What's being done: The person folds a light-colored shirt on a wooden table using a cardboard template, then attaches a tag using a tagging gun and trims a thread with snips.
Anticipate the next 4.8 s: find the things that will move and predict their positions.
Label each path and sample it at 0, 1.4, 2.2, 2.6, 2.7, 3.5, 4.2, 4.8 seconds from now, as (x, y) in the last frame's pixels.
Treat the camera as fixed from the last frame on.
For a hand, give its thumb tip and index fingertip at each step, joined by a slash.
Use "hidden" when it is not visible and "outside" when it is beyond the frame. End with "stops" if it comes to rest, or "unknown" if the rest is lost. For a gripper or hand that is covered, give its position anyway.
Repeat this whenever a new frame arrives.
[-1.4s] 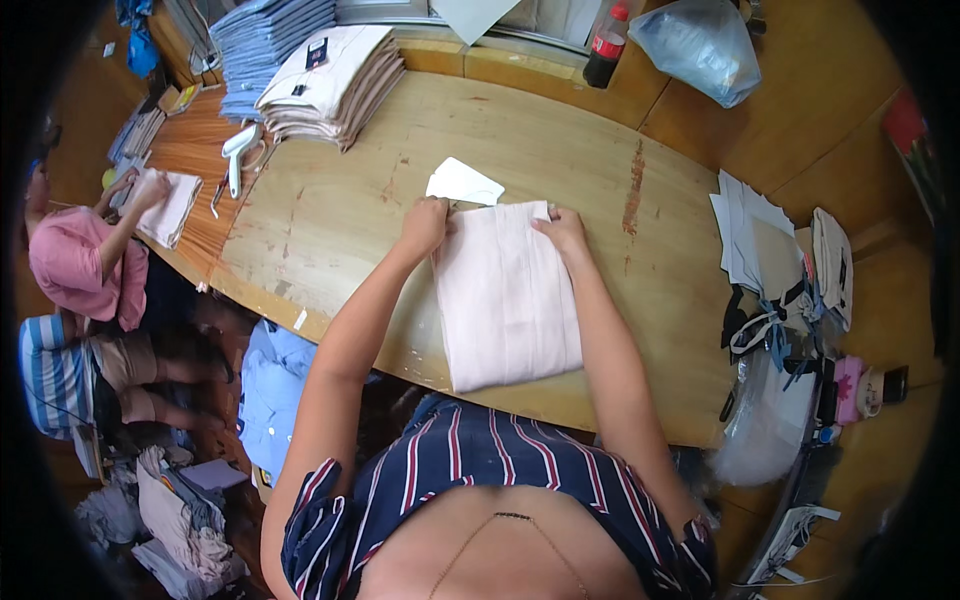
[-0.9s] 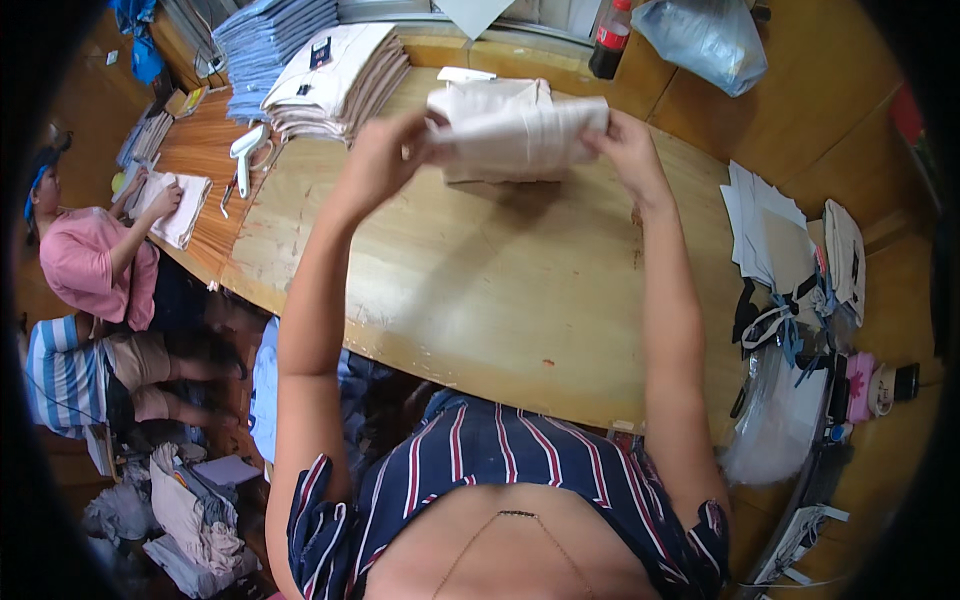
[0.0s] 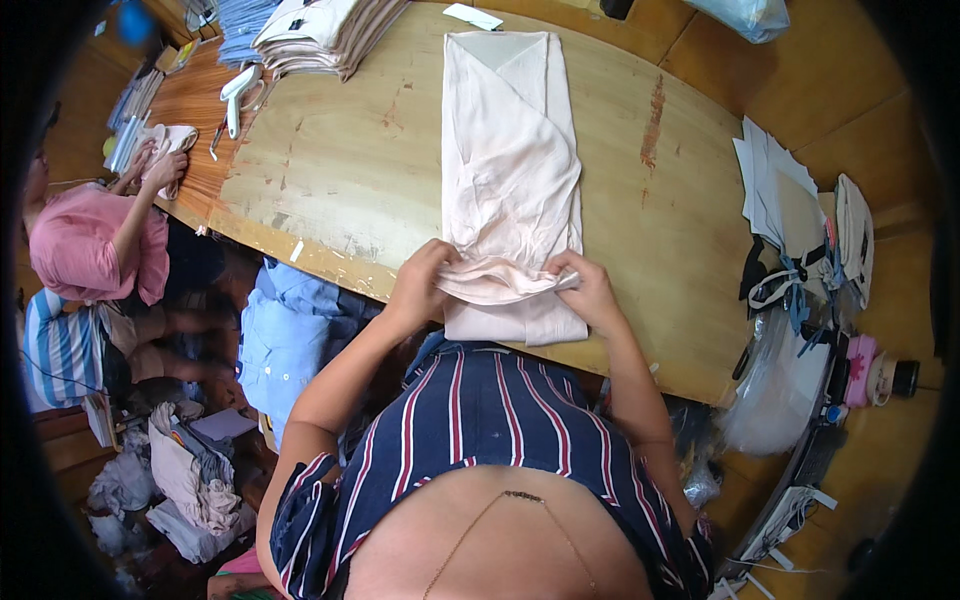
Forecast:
pale pink shirt with navy hang tags: (511, 202) (513, 199) (517, 256) (515, 253) (513, 253) (517, 253) (551, 224) (551, 237)
left hand: (449, 273)/(453, 258) (446, 278)/(461, 257) (434, 183)/(435, 171) (428, 170)/(431, 165) (427, 171)/(430, 166) (459, 175)/(440, 166) (468, 306)/(479, 292) (472, 305)/(481, 286)
right hand: (553, 290)/(552, 272) (617, 291)/(616, 268) (570, 167)/(563, 161) (563, 157)/(557, 159) (559, 155)/(556, 160) (548, 165)/(565, 156) (585, 331)/(585, 320) (538, 213)/(555, 183)

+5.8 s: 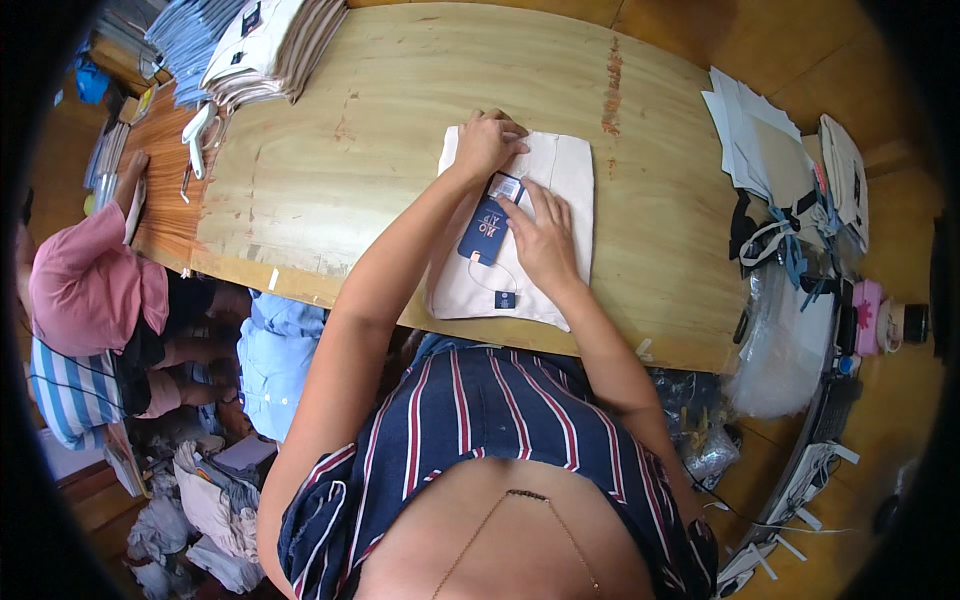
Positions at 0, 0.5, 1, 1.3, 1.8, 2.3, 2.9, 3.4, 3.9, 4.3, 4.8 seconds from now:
black thread snips: (742, 325) (733, 324) (723, 322) (689, 267) (549, 158) (544, 152) (637, 187) (573, 213) (564, 213) (587, 213) (575, 257)
left hand: (522, 148)/(520, 132) (487, 193)/(493, 175) (516, 140)/(514, 134) (531, 146)/(530, 137) (527, 135)/(524, 136) (526, 133)/(524, 135) (477, 256)/(480, 259) (529, 201)/(539, 193) (517, 217)/(528, 213) (523, 220)/(532, 214) (532, 247)/(535, 242)
right hand: (511, 221)/(508, 199) (743, 294)/(754, 294) (721, 330)/(738, 317) (681, 280)/(699, 256) (546, 166)/(557, 160) (542, 160)/(551, 154) (625, 197)/(629, 191) (553, 223)/(555, 213) (547, 219)/(553, 215) (559, 217)/(563, 220) (558, 262)/(579, 252)

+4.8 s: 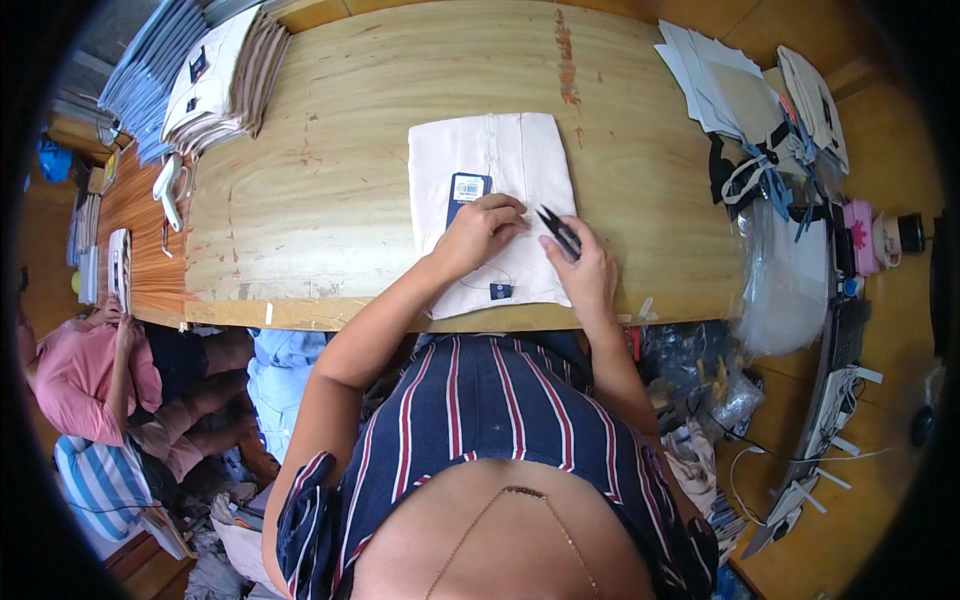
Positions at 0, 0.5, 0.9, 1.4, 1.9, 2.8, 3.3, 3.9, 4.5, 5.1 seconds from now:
black thread snips: (559, 231) (548, 229) (590, 207) (544, 186) (561, 182) (517, 177) (511, 175) (513, 175) (507, 175) (524, 168)
left hand: (516, 230)/(518, 224) (514, 230)/(516, 225) (445, 341)/(437, 335) (502, 176)/(519, 165) (492, 188)/(500, 180) (478, 163)/(478, 173) stops
right hand: (545, 240)/(563, 225) (545, 235)/(556, 218) (563, 211)/(569, 201) (533, 195)/(538, 189) (542, 185)/(548, 177) (518, 187)/(526, 173) (514, 188)/(523, 175) (516, 188)/(525, 173) (512, 190)/(517, 170) (529, 180)/(540, 162)

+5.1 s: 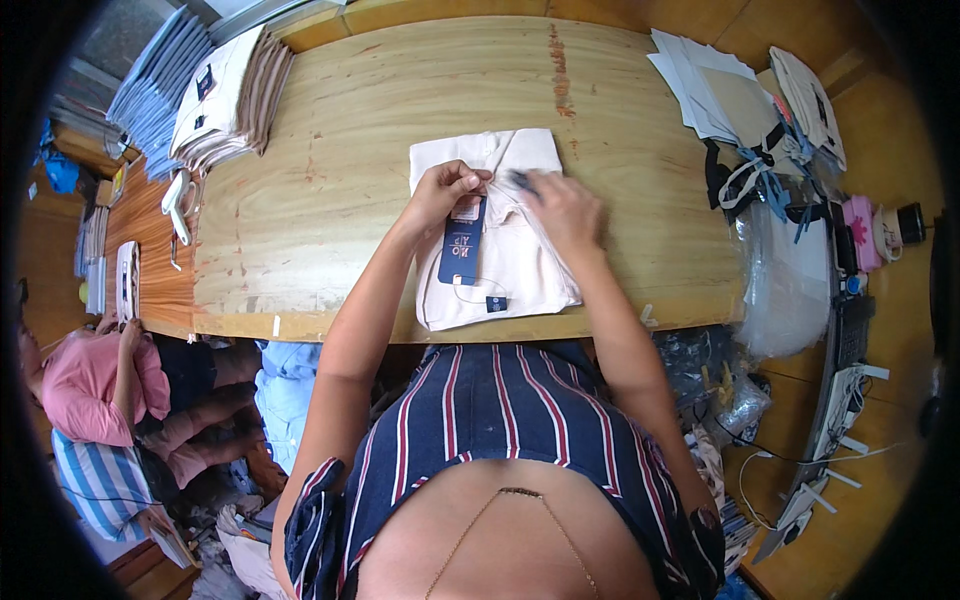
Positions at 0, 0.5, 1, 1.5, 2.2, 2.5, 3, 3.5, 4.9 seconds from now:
black thread snips: (521, 181) (506, 185) (507, 188) (502, 186) (679, 218) stops
right hand: (527, 193)/(537, 175) (511, 199)/(518, 183) (512, 201)/(519, 186) (508, 198)/(513, 184) (458, 200)/(467, 170) (515, 211)/(507, 191) (449, 234)/(457, 196) (550, 212)/(531, 209) (546, 264)/(533, 238)

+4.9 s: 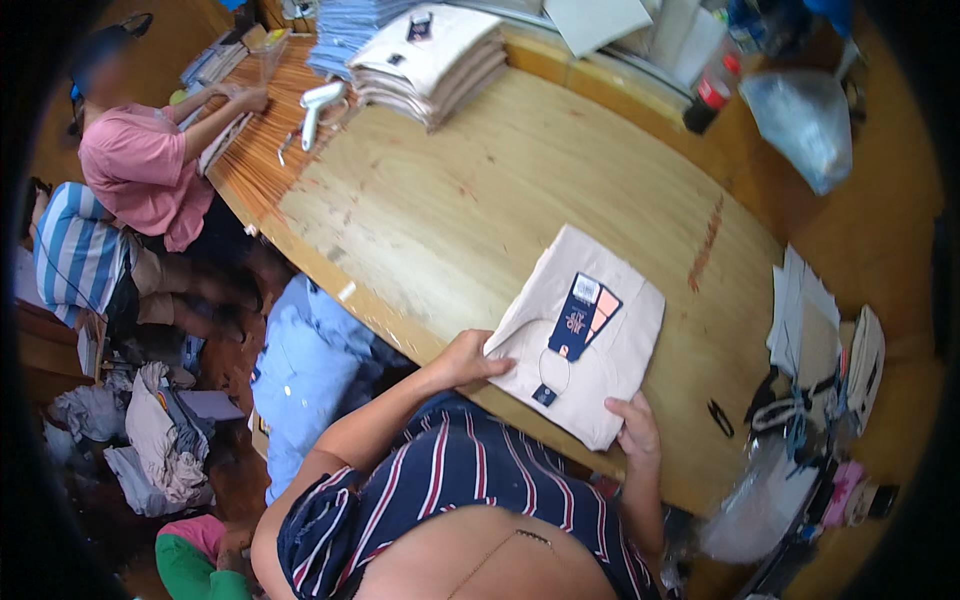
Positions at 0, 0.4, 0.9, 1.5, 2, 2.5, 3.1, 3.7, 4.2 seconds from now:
pale pink shirt with navy hang tags: (578, 337) (421, 33) (442, 36) (435, 61) stops
black thread snips: (722, 418) (722, 418) (722, 418) (746, 407) hidden hidden hidden hidden hidden
pale pink shirt with navy hang tags: hidden hidden hidden outside outside outside (595, 581) (453, 514) (644, 329)
left hand: (511, 363)/(506, 348) (363, 66)/(358, 64) (415, 27)/outside (524, 196)/(530, 160) (568, 531)/(595, 528) (551, 569)/(568, 578) (618, 573)/(623, 566) (201, 309)/(185, 292) (609, 68)/(642, 17)
right hand: (608, 399)/(608, 370) (472, 87)/(481, 76) (572, 218)/(571, 197) (738, 411)/(751, 402) outside outside outside (609, 578)/(622, 569) (838, 391)/(864, 391)

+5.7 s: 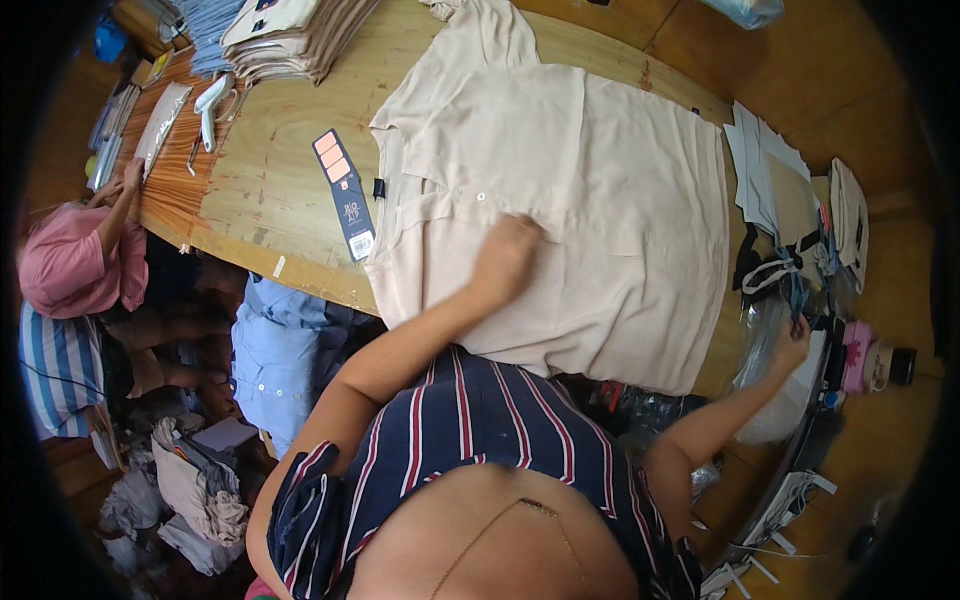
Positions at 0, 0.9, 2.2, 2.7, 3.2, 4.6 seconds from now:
black thread snips: (797, 324) (522, 208) (499, 204) (491, 184) (500, 187) (455, 151)
pale pink shirt with navy hang tags: (552, 217) (552, 217) (552, 217) (552, 217) (552, 217) (536, 199)
left hand: (532, 249)/(541, 237) (489, 196)/(487, 193) (470, 184)/(469, 180) (453, 197)/(447, 186) (361, 303)/(360, 297) (413, 151)/(413, 148)
right hand: (784, 316)/(793, 308) (521, 219)/(529, 206) (498, 210)/(504, 195) (480, 192)/(492, 182) (488, 194)/(499, 188) (443, 160)/(456, 150)

